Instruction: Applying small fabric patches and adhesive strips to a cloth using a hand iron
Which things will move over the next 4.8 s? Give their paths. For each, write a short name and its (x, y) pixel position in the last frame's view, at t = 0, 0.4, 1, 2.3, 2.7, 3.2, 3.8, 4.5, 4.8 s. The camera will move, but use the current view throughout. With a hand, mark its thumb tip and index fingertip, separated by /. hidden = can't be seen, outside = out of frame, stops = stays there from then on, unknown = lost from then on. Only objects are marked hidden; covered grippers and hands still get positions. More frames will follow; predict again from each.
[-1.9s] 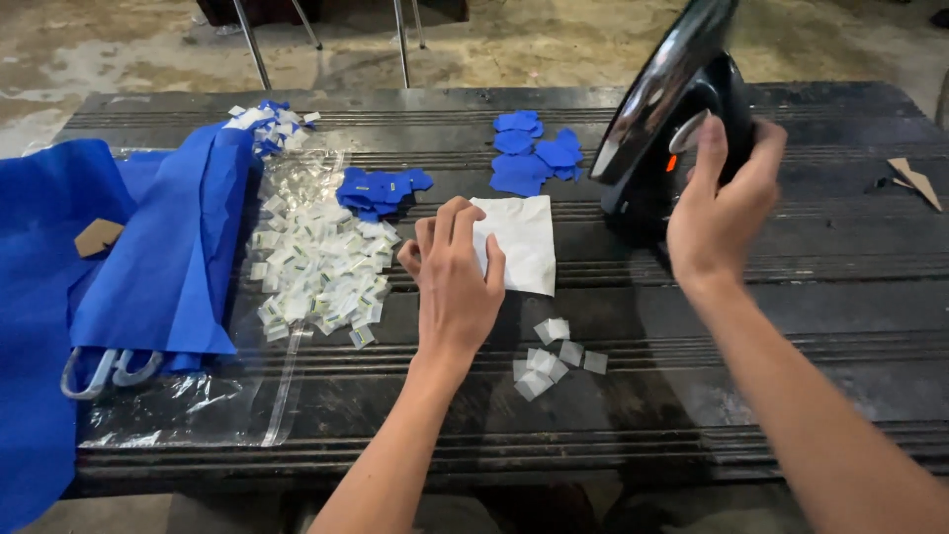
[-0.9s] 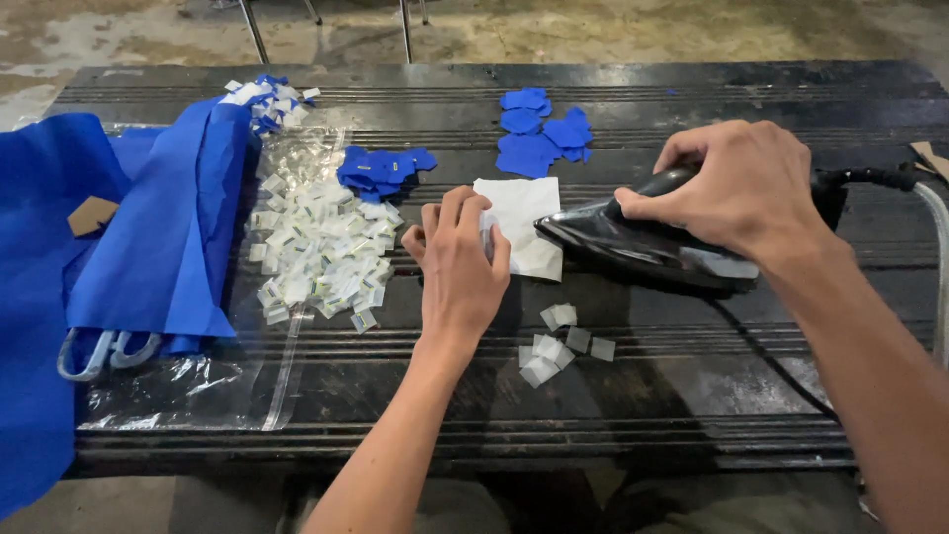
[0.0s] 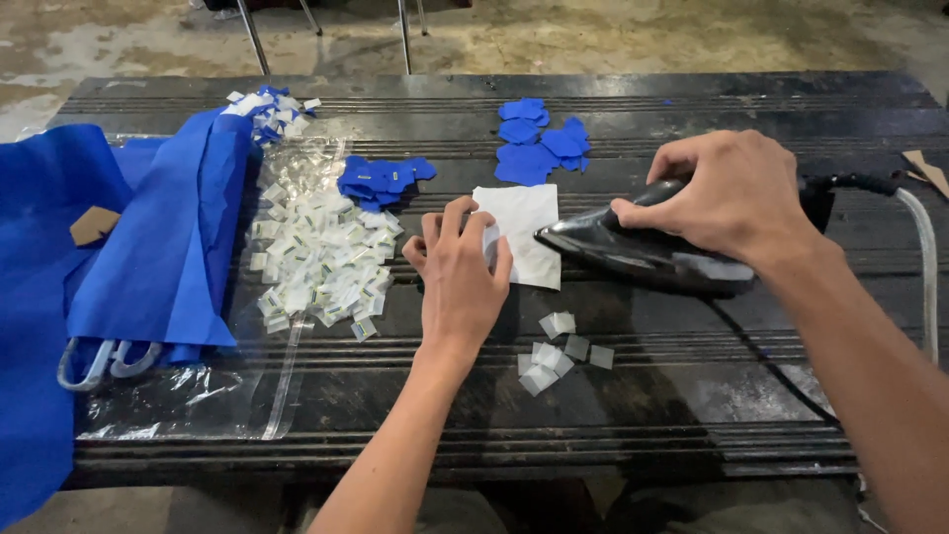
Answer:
black clothes iron: (660, 245) (660, 208) (697, 125) stops
white pressing cloth: (517, 236) (519, 234) (518, 235) (518, 228) (516, 212) (508, 209) (472, 237) stops
left hand: (499, 245)/(493, 232) (499, 244)/(495, 234) (497, 244)/(493, 233) (538, 270)/(536, 237) (526, 236)/(527, 230) (516, 226)/(521, 225) (496, 218)/(491, 259) (538, 255)/(523, 238) (534, 256)/(526, 242)
right hand: (611, 204)/(656, 200) (639, 146)/(680, 150) (783, 81)/(759, 110) (593, 242)/(582, 230) (572, 237)/(565, 232) (552, 250)/(553, 234) (564, 235)/(558, 224) (552, 242)/(556, 225) (557, 246)/(558, 229)

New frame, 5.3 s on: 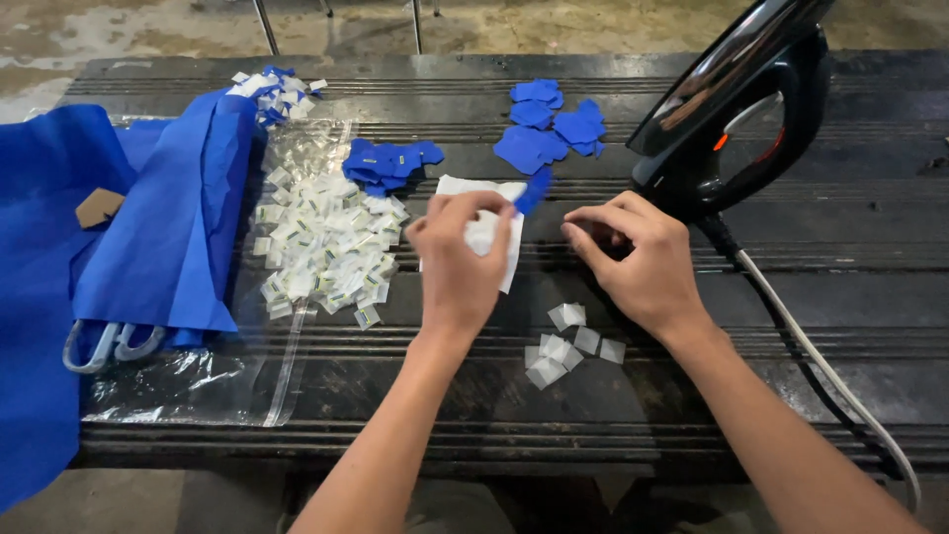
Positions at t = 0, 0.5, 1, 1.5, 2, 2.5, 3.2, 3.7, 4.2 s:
white pressing cloth: (474, 233) (474, 233) (475, 234) (457, 221) stops
blue fabric patch with label: (532, 191) (402, 146) hidden hidden hidden hidden hidden hidden hidden
blue fabric patch: (522, 150) (522, 150) (522, 150) (533, 145) (534, 156) (550, 197) (545, 227) stops
left hand: (511, 213)/(514, 211) (394, 157)/(388, 158) (514, 202)/(506, 197) (538, 182)/(535, 159) (565, 202)/(539, 186) (531, 187)/(538, 182) (538, 219)/(539, 193) (537, 229)/(538, 220) (538, 229)/(539, 220)
right hand: (568, 226)/(570, 216) (569, 226)/(572, 220) (567, 233)/(568, 222) (566, 229)/(570, 222) (568, 227)/(570, 222) (577, 216)/(583, 188) (554, 236)/(566, 226) stops

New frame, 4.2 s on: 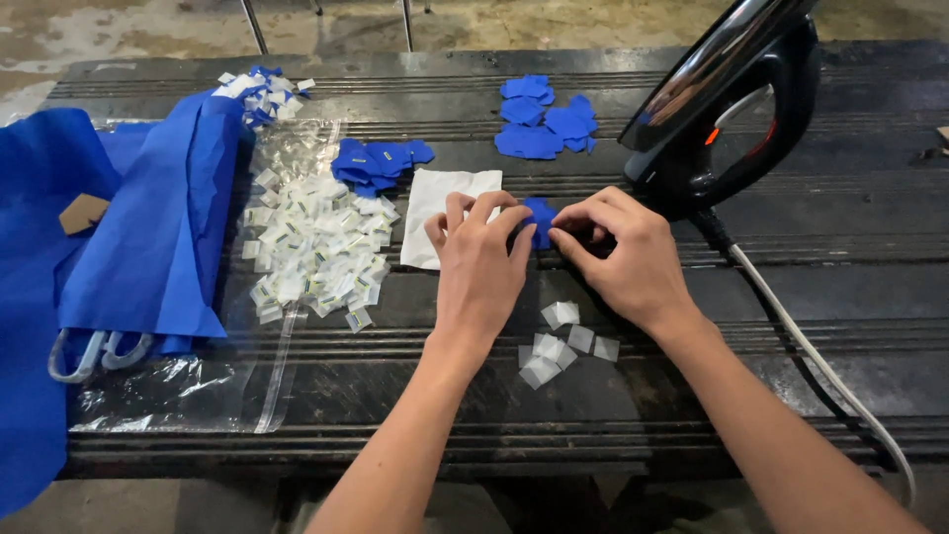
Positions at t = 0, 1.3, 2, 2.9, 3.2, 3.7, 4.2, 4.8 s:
small translucent adhesive label: hidden hidden (484, 198) (555, 217) (548, 211) (559, 220) (542, 221) (542, 222)
left hand: (530, 226)/(531, 217) (397, 237)/(375, 225) (500, 208)/(493, 188) (553, 225)/(558, 216) (535, 218)/(542, 212) (520, 212)/(538, 194) (531, 240)/(528, 210) (531, 243)/(530, 210)
right hand: (549, 232)/(560, 223) (559, 219)/(562, 216) (554, 216)/(558, 214) (561, 214)/(562, 211) (556, 227)/(564, 212) (555, 223)/(561, 205) (550, 227)/(548, 215) (548, 227)/(543, 205)

